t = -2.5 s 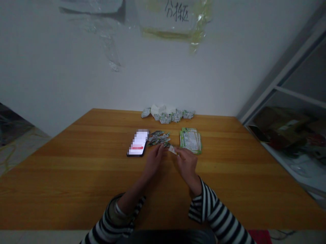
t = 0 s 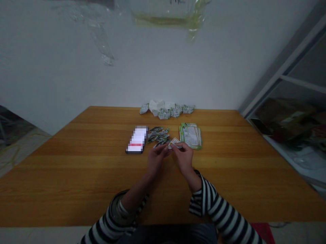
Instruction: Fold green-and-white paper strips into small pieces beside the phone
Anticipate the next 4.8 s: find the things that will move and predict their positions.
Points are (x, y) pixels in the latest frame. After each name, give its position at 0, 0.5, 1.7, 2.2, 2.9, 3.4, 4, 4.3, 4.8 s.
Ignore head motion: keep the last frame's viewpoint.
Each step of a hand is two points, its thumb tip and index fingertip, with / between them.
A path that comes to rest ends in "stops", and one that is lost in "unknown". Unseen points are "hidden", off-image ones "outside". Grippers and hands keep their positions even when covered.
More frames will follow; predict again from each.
green-and-white folded paper piece: (174, 143) (173, 143) (170, 148) (169, 150) (169, 154) (169, 152) (170, 147) stops
left hand: (170, 148)/(170, 144) (169, 148)/(169, 145) (170, 147)/(166, 152) (169, 151)/(167, 151) (168, 149)/(168, 154) (168, 148)/(167, 151) (168, 149)/(168, 141) (166, 146)/(167, 143) (168, 148)/(169, 149)
right hand: (172, 145)/(173, 147) (172, 146)/(172, 149) (172, 148)/(171, 145) (171, 150)/(173, 152) (174, 152)/(170, 151) (170, 147)/(172, 152) (171, 148)/(171, 150) (173, 146)/(172, 137) (173, 147)/(168, 142)

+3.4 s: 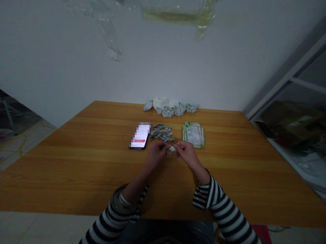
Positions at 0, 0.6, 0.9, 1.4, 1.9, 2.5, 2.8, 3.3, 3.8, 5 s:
green-and-white folded paper piece: (172, 150) (173, 145) (173, 144) (174, 145) (173, 148) (175, 150) (173, 147) (175, 146) (174, 143) (173, 147)
left hand: (171, 146)/(169, 149) (171, 146)/(171, 139) (169, 143)/(170, 140) (171, 146)/(172, 147) (173, 149)/(175, 150) (168, 148)/(174, 146) (169, 144)/(167, 135) (172, 148)/(173, 141) (173, 147)/(172, 138) (170, 145)/(172, 141)
right hand: (173, 145)/(175, 150) (174, 145)/(173, 148) (176, 144)/(175, 135) (176, 144)/(171, 139) (176, 144)/(172, 139) (174, 148)/(172, 143) (176, 144)/(175, 144) (178, 146)/(174, 142) (178, 148)/(175, 138) (176, 144)/(174, 143)

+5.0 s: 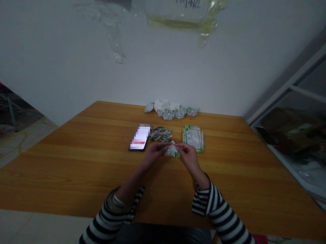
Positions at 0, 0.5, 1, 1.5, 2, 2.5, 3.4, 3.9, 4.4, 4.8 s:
left hand: (170, 148)/(171, 144) (170, 147)/(172, 146) (171, 150)/(169, 142) (173, 149)/(170, 142) (169, 146)/(169, 141) (174, 149)/(176, 152) (177, 159)/(179, 153) (170, 147)/(172, 142) (174, 150)/(174, 148) (170, 146)/(166, 138)
right hand: (176, 147)/(174, 146) (177, 146)/(175, 143) (176, 150)/(175, 144) (173, 150)/(173, 143) (175, 149)/(174, 144) (177, 145)/(176, 148) (170, 152)/(169, 140) (176, 150)/(171, 149) (178, 148)/(175, 150) (175, 147)/(174, 141)

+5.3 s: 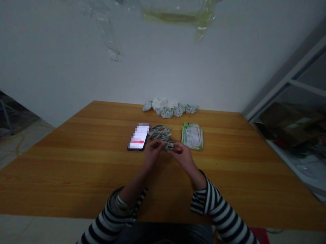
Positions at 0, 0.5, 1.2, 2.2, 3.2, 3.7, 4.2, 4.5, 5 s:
green-and-white folded paper piece: (170, 146) (171, 147) (171, 156) (172, 147) (172, 150) (173, 150) (171, 146) (172, 146) (169, 151)
left hand: (168, 144)/(166, 147) (170, 145)/(170, 143) (173, 148)/(171, 153) (170, 145)/(171, 151) (171, 151)/(174, 146) (171, 151)/(172, 147) (170, 145)/(170, 145) (169, 144)/(170, 141) (169, 144)/(168, 147)
right hand: (169, 151)/(170, 148) (177, 145)/(172, 141) (171, 150)/(169, 151) (177, 144)/(176, 146) (176, 155)/(172, 148) (177, 151)/(176, 148) (175, 146)/(173, 147) (175, 145)/(176, 147) (170, 147)/(171, 141)

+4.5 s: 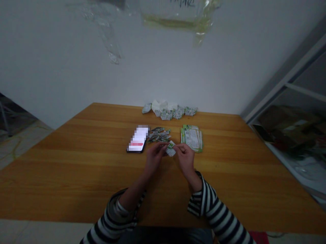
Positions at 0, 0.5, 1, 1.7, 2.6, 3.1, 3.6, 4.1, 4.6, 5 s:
left hand: (168, 147)/(169, 144) (168, 147)/(167, 149) (164, 143)/(168, 148) (170, 148)/(168, 151) (173, 152)/(175, 154) (175, 154)/(175, 147) (167, 149)/(169, 141) (167, 146)/(167, 140) (172, 152)/(172, 146) (168, 149)/(171, 150)
right hand: (174, 147)/(175, 149) (168, 149)/(170, 144) (166, 156)/(163, 144) (172, 148)/(173, 151) (174, 146)/(173, 144) (170, 151)/(166, 144) (174, 151)/(168, 149) (168, 150)/(164, 150) (172, 147)/(168, 152) (170, 148)/(167, 154)

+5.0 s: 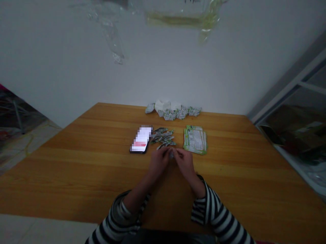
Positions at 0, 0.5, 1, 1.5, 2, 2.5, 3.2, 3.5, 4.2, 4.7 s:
left hand: (171, 150)/(174, 151) (170, 151)/(172, 147) (170, 151)/(172, 146) (168, 157)/(174, 148) (172, 152)/(171, 146) stops
right hand: (173, 150)/(170, 155) (175, 150)/(171, 151) (176, 151)/(173, 146) (175, 156)/(174, 156) (176, 152)/(173, 150) (174, 155)/(173, 154) (177, 152)/(174, 153) (177, 154)/(176, 155) (175, 153)/(172, 149) (179, 154)/(172, 147)

